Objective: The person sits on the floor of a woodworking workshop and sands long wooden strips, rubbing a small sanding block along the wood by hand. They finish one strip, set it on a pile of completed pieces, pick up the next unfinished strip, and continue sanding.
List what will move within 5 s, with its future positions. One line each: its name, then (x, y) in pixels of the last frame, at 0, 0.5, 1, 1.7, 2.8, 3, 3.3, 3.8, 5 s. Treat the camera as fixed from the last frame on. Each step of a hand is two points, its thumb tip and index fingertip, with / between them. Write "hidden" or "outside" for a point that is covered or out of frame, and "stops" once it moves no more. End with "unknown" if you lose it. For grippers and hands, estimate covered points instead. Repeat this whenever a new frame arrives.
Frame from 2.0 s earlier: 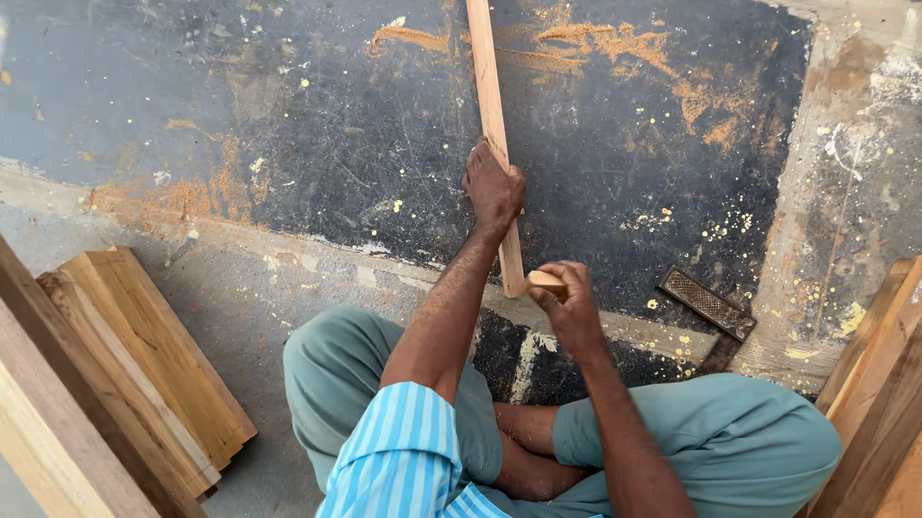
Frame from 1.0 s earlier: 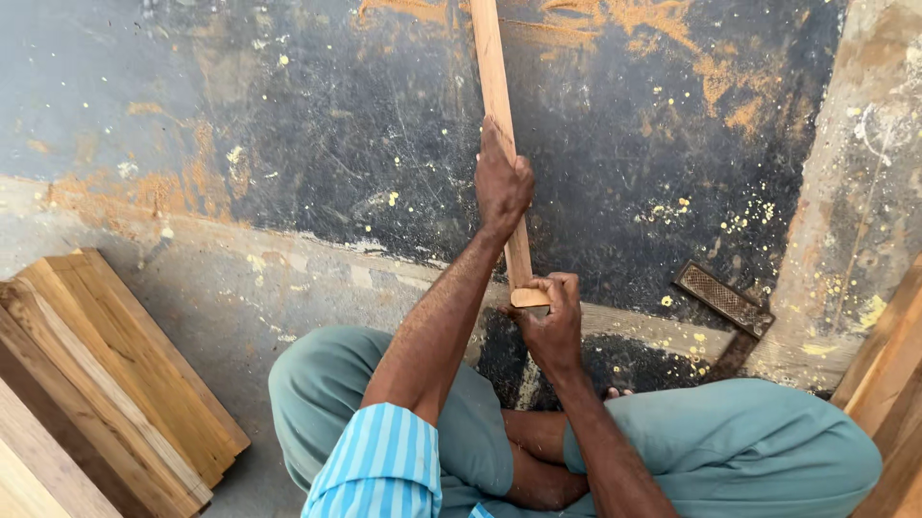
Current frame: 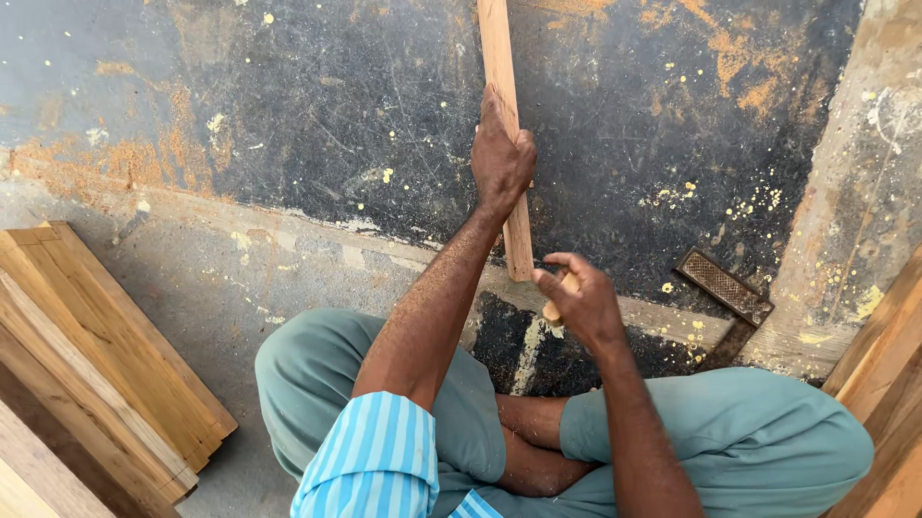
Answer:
small wooden sanding block: (560, 298) (597, 276) (643, 249) (497, 130) (517, 124) (513, 160) (500, 129) (734, 261) (569, 353)
pinkish wooden strip: (500, 86) (553, 285) (560, 323) (554, 321) (559, 330) (559, 332) (556, 323) (561, 275) (484, 161)
left hand: (521, 138)/(480, 87) (547, 177)/(478, 156) (553, 240)/(495, 199) (550, 247)/(499, 200) (553, 255)/(500, 208) (556, 248)/(498, 204) (550, 250)/(498, 202) (569, 151)/(495, 92) (477, 270)/(519, 279)
right hand: (534, 272)/(545, 267) (594, 451)/(617, 432) (635, 271)/(629, 240) (469, 159)/(496, 129) (482, 145)/(497, 132) (478, 172)/(504, 145) (443, 141)/(470, 113) (709, 163)/(686, 177) (542, 369)/(545, 336)

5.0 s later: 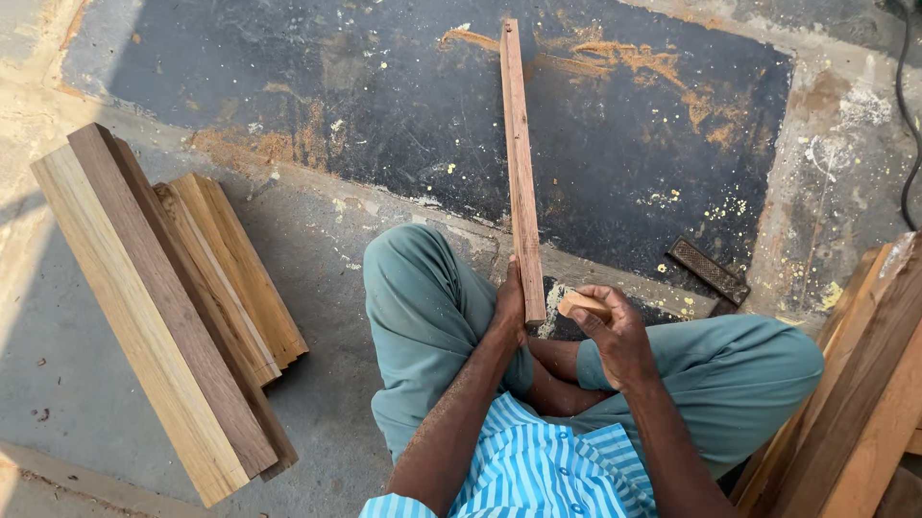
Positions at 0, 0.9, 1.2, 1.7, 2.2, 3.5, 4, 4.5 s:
small wooden sanding block: (583, 305) (531, 299) (526, 283) (530, 296) (550, 262) (493, 201) (505, 224) (485, 190)
pinkish wooden strip: (520, 170) (509, 148) (504, 149) (502, 153) (507, 165) (558, 317) stops
left hand: (510, 252)/(542, 268) (509, 248)/(563, 281) (505, 241)/(557, 268) (500, 245)/(543, 255) (506, 256)/(536, 263) (552, 256)/(501, 241) (552, 275)/(504, 248) (545, 282)/(505, 252)
right hand: (562, 314)/(564, 296) (495, 293)/(527, 273) (495, 294)/(529, 269) (491, 280)/(526, 256) (501, 239)/(533, 226) (469, 212)/(491, 188) (476, 227)/(494, 205) (472, 218)/(484, 193)

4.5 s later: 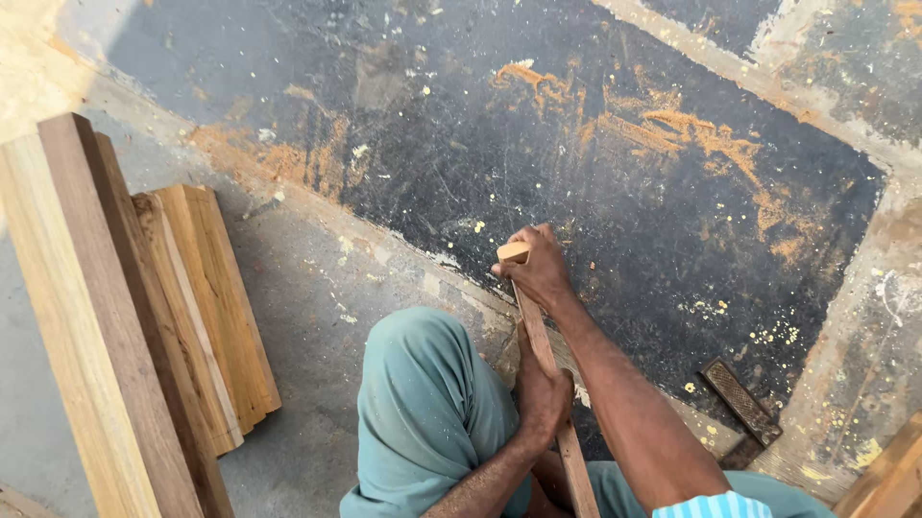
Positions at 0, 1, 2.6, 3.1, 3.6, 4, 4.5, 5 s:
small wooden sanding block: (513, 252) hidden hidden hidden outside outside (601, 466) (641, 483)
pinkish wooden strip: (566, 429) outside outside outside outside outside stops
brown wooden strip: hidden hidden hidden outside outside (758, 452) (566, 343) (581, 313)
left hand: (559, 373)/(521, 323) (511, 225)/(485, 191) (121, 283)/(15, 291) unknown
right hand: (492, 280)/(512, 254) (617, 458)/(617, 403) unknown

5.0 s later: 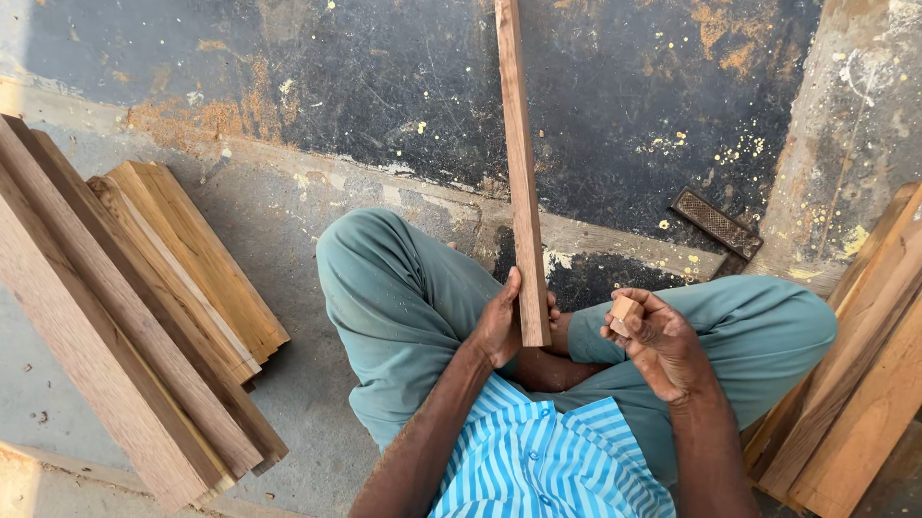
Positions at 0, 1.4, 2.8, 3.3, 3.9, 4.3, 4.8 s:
small wooden sanding block: (624, 315) (529, 267) (575, 196) (497, 164) (484, 127) (730, 122) (661, 273)
brown wooden strip: (520, 165) (516, 138) (573, 312) (566, 314) (560, 304) (575, 153) (569, 107)
left hand: (505, 271)/(542, 289) (510, 229)/(553, 255) (557, 238)/(506, 217) (549, 252)/(505, 218) (545, 254)/(506, 215) outside/(510, 9) (599, 167)/(607, 110)
right hand: (612, 314)/(600, 291) (503, 273)/(537, 251) (562, 212)/(569, 197) (464, 186)/(490, 164) (463, 142)/(488, 125) (700, 49)/(681, 75) (641, 208)/(675, 173)

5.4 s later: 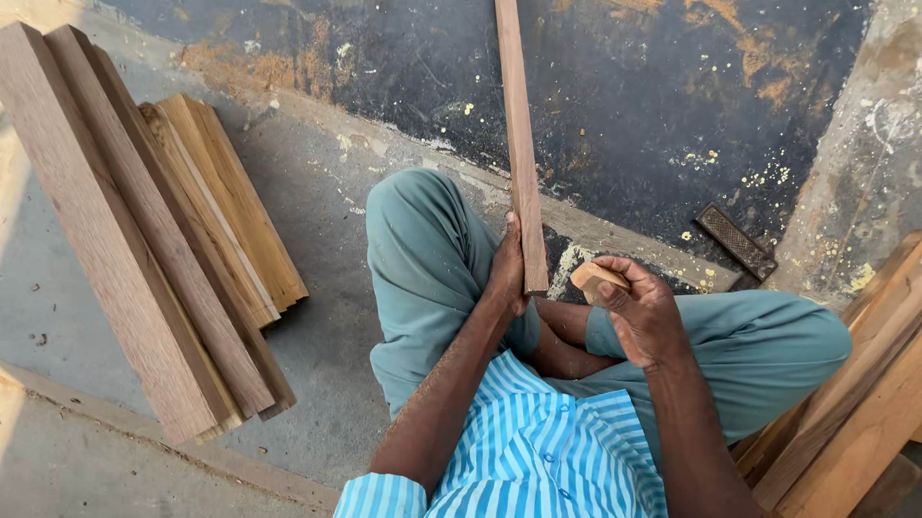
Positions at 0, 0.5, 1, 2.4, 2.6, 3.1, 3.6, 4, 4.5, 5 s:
small wooden sanding block: (598, 279) (535, 261) (535, 232) (615, 294) (604, 261) (581, 186) (531, 164) (535, 180) (662, 259) (506, 282)
brown wooden strip: (520, 137) (517, 138) (520, 125) (561, 180) (593, 282) (582, 304) (577, 310) (577, 306) (577, 296) (370, 137)
left hand: (506, 214)/(543, 225) (507, 206)/(537, 223) (508, 206)/(543, 225) (540, 222)/(542, 220) (580, 202)/(530, 201) (577, 243)/(532, 214) (570, 253)/(531, 222) (573, 250)/(533, 219) (580, 232)/(558, 215) (427, 101)/(322, 62)
right hand: (583, 286)/(578, 265) (515, 282)/(545, 256) (513, 269)/(541, 248) (576, 275)/(598, 256) (656, 426)/(657, 388) (568, 200)/(574, 189) (497, 179)/(519, 158) (504, 188)/(524, 165) (621, 216)/(612, 227) (447, 276)/(451, 218)

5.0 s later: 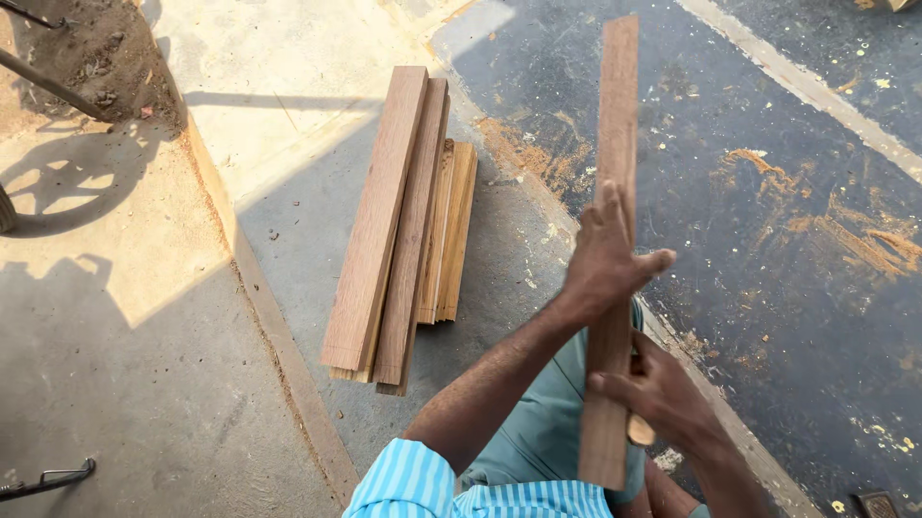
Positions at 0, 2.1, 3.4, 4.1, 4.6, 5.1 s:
small wooden sanding block: (641, 427) outside outside (671, 463) (688, 443) (687, 446)
brown wooden strip: (612, 252) hidden (525, 242) stops
light orange wooden strip: hidden outside (745, 333) (754, 318) (743, 323) (740, 323)
left hand: (661, 249)/(597, 184) (644, 336)/(650, 302) (646, 388)/(689, 422) (665, 392)/(689, 434) (667, 392)/(690, 422) (663, 401)/(686, 436)
right hand: (597, 388)/(614, 343) outside outside/(732, 500) (637, 448)/(676, 444) (648, 454)/(689, 451) (657, 441)/(700, 443)

